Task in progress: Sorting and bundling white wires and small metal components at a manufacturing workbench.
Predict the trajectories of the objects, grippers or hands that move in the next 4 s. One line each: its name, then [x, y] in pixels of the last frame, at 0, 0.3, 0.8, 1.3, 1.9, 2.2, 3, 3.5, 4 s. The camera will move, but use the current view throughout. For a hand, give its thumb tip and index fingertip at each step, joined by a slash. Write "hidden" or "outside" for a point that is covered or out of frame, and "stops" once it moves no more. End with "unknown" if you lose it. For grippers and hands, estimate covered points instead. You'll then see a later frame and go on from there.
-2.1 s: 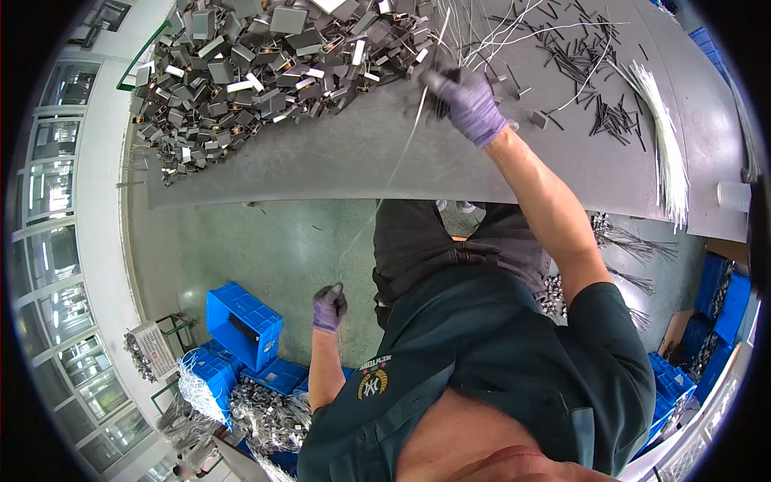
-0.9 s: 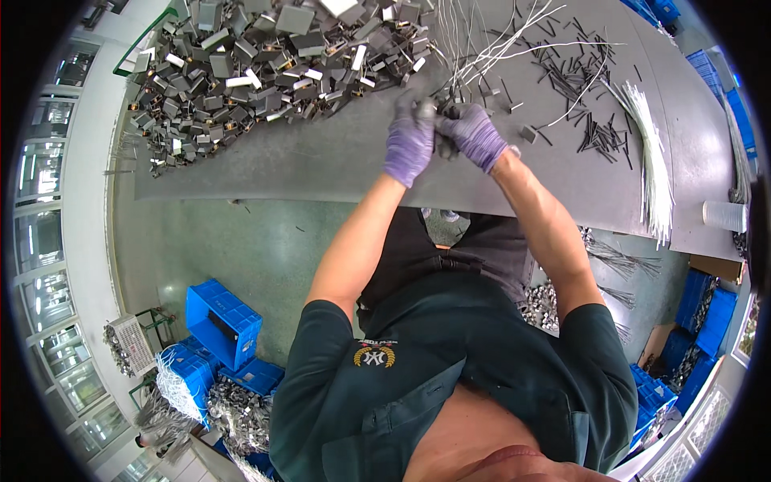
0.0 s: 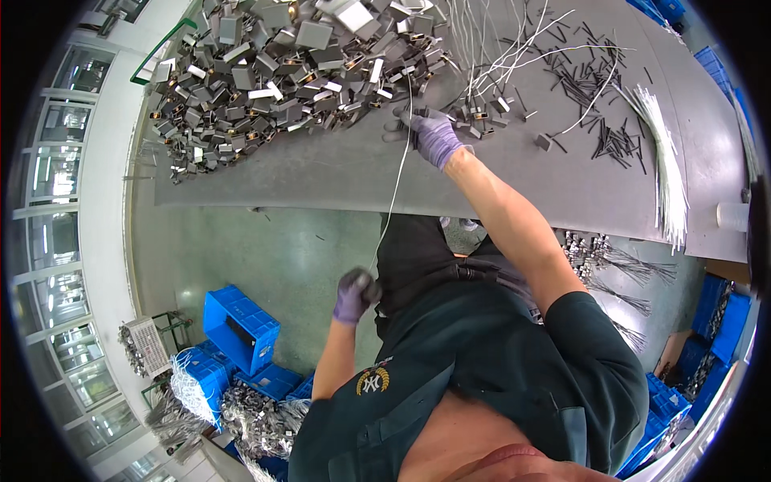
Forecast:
white wire with metal component: [399, 178] [397, 211] [399, 213] [416, 205] [416, 182] [426, 161] hidden hidden hidden
white wire with metal component: hidden hidden hidden hidden hidden hidden hidden [390, 94] [380, 184]
bunch of short black sleeves: [417, 123] [427, 112] [445, 105] [514, 89] [467, 154] [495, 106] hidden hidden [409, 105]
left hand: [365, 275]/[363, 286] [338, 328]/[339, 334] [316, 317]/[318, 320] [321, 282]/[324, 279] [349, 264]/[346, 260] [366, 234]/[368, 236] [389, 55]/[404, 56] [387, 119]/[400, 126] [362, 294]/[366, 300]
right hand: [402, 112]/[396, 114] [414, 97]/[405, 101] [429, 91]/[423, 94] [495, 76]/[486, 77] [455, 139]/[448, 139] [482, 90]/[471, 92] [486, 80]/[488, 85] [436, 98]/[428, 100] [393, 85]/[382, 88]

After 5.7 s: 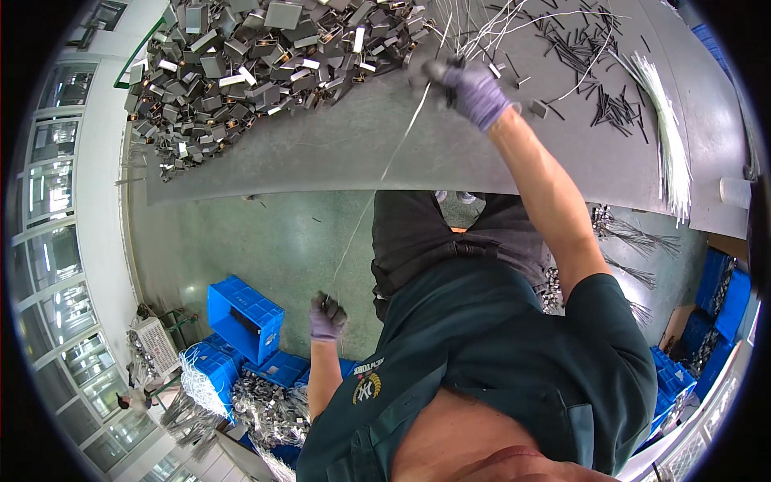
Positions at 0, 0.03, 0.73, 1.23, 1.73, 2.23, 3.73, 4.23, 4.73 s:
white wire with metal component: [383, 178] [384, 166] [445, 74] hidden hidden hidden hidden hidden hidden
white wire with metal component: hidden hidden hidden hidden [364, 96] [356, 162] [384, 189] [396, 173] [393, 190]
bunch of short black sleeves: [453, 80] [448, 92] [442, 109] [422, 111] [404, 113] [387, 116] [456, 69] [480, 87] [493, 99]
left hand: [319, 293]/[324, 307] [320, 287]/[326, 303] [403, 113]/[428, 121] [418, 21]/[414, 27] [359, 124]/[370, 129] [340, 280]/[347, 285] [293, 288]/[290, 299] [310, 273]/[306, 288] [324, 275]/[319, 286]
right hand: [432, 63]/[427, 70] [424, 80]/[421, 87] [419, 109]/[425, 119] [477, 88]/[481, 107] [415, 89]/[414, 91] [373, 102]/[364, 105] [447, 64]/[449, 61] [466, 82]/[467, 83] [480, 90]/[480, 95]

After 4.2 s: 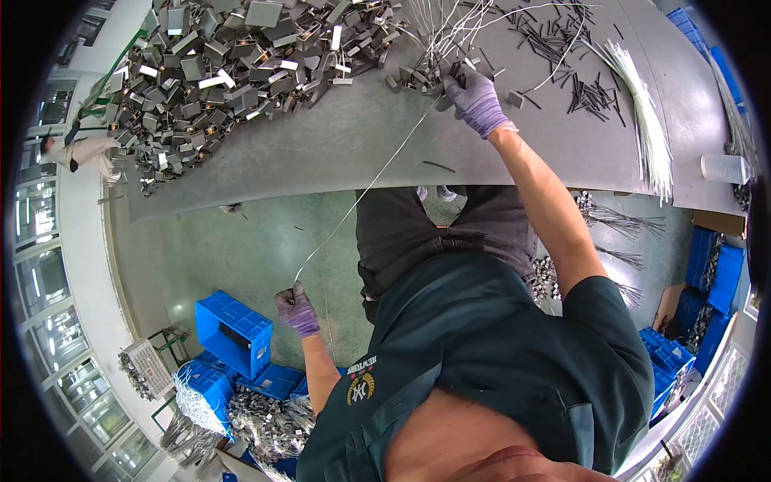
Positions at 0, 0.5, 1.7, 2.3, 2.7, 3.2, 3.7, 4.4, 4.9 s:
white wire with metal component: [378, 176] [376, 194] [398, 159] [401, 150] [406, 119] hidden hidden hidden hidden
white wire with metal component: hidden hidden hidden hidden hidden hidden [344, 123] [344, 184] [355, 198]
bunch of short black sleeves: [458, 84] [472, 95] [470, 86] [451, 108] [452, 97] hidden hidden hidden [393, 88]
left hand: [298, 284]/[295, 300] [313, 285]/[308, 296] [329, 217]/[328, 208] [365, 215]/[358, 192] [384, 164]/[394, 150] [389, 65]/[364, 64] [341, 211]/[343, 212] [351, 322]/[353, 329] [327, 331]/[327, 337]
right hand: [444, 81]/[444, 81] [458, 88]/[458, 93] [455, 77]/[448, 84] [436, 93]/[424, 104] [423, 81]/[425, 97] [454, 48]/[454, 52] [360, 96]/[353, 95] [339, 111]/[337, 112] [386, 71]/[377, 74]

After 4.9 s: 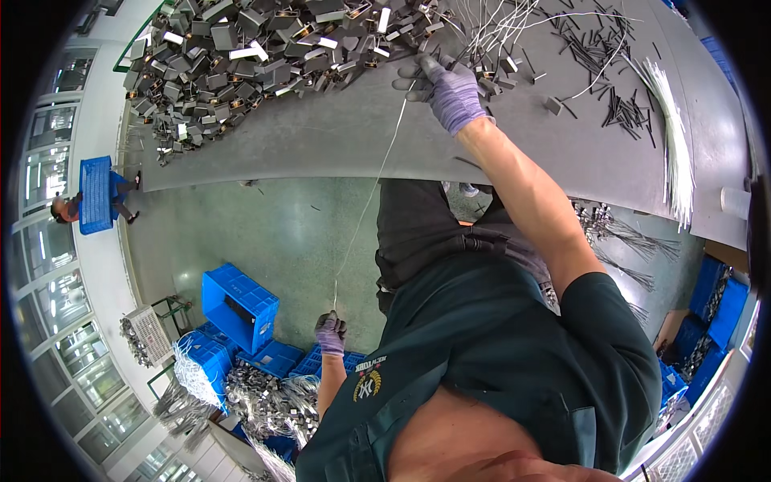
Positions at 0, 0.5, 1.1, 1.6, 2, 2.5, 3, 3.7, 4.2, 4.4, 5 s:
white wire with metal component: [376, 181] [388, 167] [429, 114] hidden hidden hidden hidden hidden hidden hidden hidden
white wire with metal component: hidden hidden hidden hidden hidden [411, 99] [402, 135] [424, 162] [427, 148] stops
bunch of short black sleeves: [431, 75] [448, 91] [460, 104] hidden hidden hidden hidden [491, 79] [524, 47] [529, 45] [539, 48]
left hand: [334, 312]/[333, 318] [338, 282]/[340, 285] [399, 138]/[406, 139] [451, 35]/[448, 15] [446, 60]/[441, 57] [379, 172]/[393, 191] [359, 259]/[378, 262] [342, 306]/[355, 299] [333, 298]/[343, 293] [332, 296]/[342, 291] [329, 292]/[340, 285]
right hand: [425, 56]/[415, 59] [426, 79]/[424, 81] [437, 94]/[437, 107] [514, 41]/[509, 58] [486, 74]/[468, 98] [387, 131]/[387, 146] [388, 155]/[390, 170] [477, 59]/[464, 59] [513, 28]/[501, 31] [517, 27]/[504, 31] [530, 29]/[515, 31]

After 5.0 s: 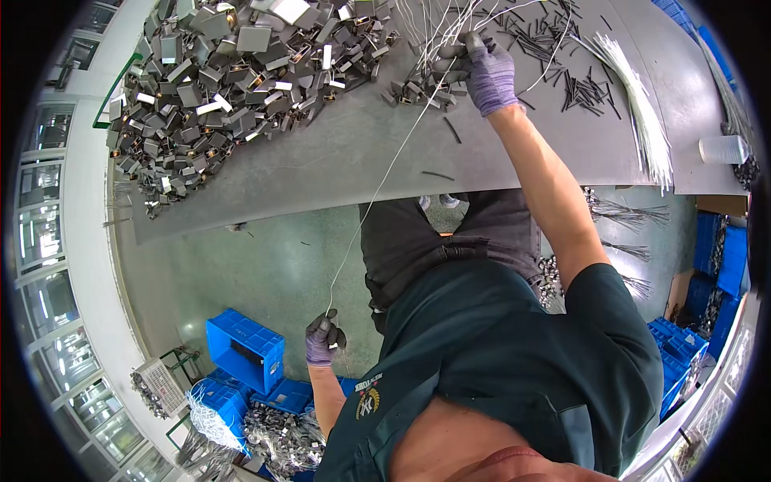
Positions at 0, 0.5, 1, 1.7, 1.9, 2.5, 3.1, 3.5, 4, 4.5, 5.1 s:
white wire with metal component: [392, 166] [394, 152] [388, 125] [412, 63] hidden hidden hidden hidden hidden hidden hidden
white wire with metal component: hidden hidden hidden hidden hidden [368, 113] [384, 188] [387, 180] [409, 165] [413, 130] [422, 54]
bunch of short black sleeves: [481, 51] [467, 65] [450, 83] [424, 105] [420, 102] [408, 92] [398, 84] [415, 82] [439, 88] [421, 143] hidden
left hand: [326, 322]/[336, 313] [336, 297]/[349, 285] [340, 220]/[362, 205] [387, 109]/[398, 112] [424, 72]/[397, 64] [360, 187]/[355, 184] [327, 328]/[327, 332] [311, 320]/[312, 327] [314, 306]/[315, 318] [348, 233]/[354, 226] [407, 89]/[404, 91]
right hand: [469, 33]/[456, 39] [456, 38]/[443, 44] [425, 67]/[418, 81] [399, 96]/[409, 113] [435, 52]/[440, 63] [380, 103]/[374, 102] [384, 67]/[377, 73] [397, 65]/[390, 70] [417, 82]/[415, 90] [406, 140]/[408, 139] [406, 89]/[412, 100]

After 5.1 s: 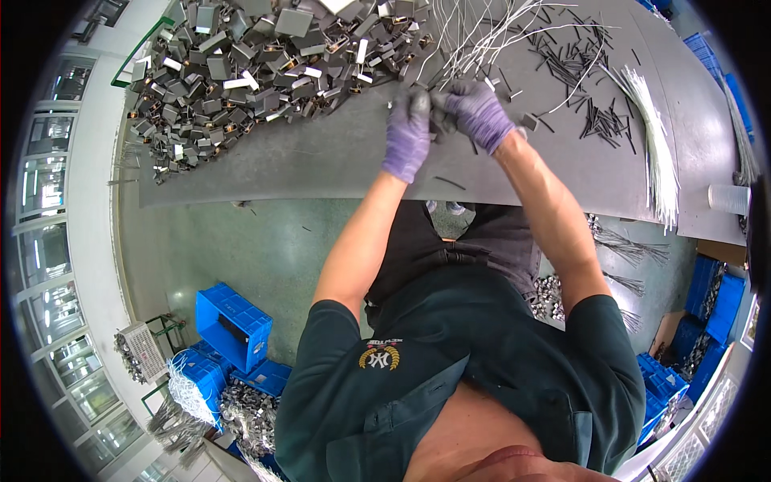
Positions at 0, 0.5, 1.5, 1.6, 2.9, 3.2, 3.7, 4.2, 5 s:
white wire with metal component: hidden hidden [370, 197] [373, 197] [381, 205] [393, 165] [417, 116] [464, 79] hidden
left hand: [433, 96]/[430, 97] [369, 83]/[369, 81] [341, 323]/[343, 333] [341, 328]/[342, 338] [334, 292]/[341, 285] [345, 252]/[354, 241] [369, 155]/[391, 161] [389, 103]/[406, 113] [470, 53]/[446, 55]
right hand: [432, 95]/[436, 107] [472, 98]/[472, 109] [363, 128]/[360, 129] [364, 126]/[362, 128] [431, 106]/[422, 104] [430, 96]/[421, 95] [418, 108]/[415, 120] [418, 108]/[424, 119] [530, 85]/[551, 79]

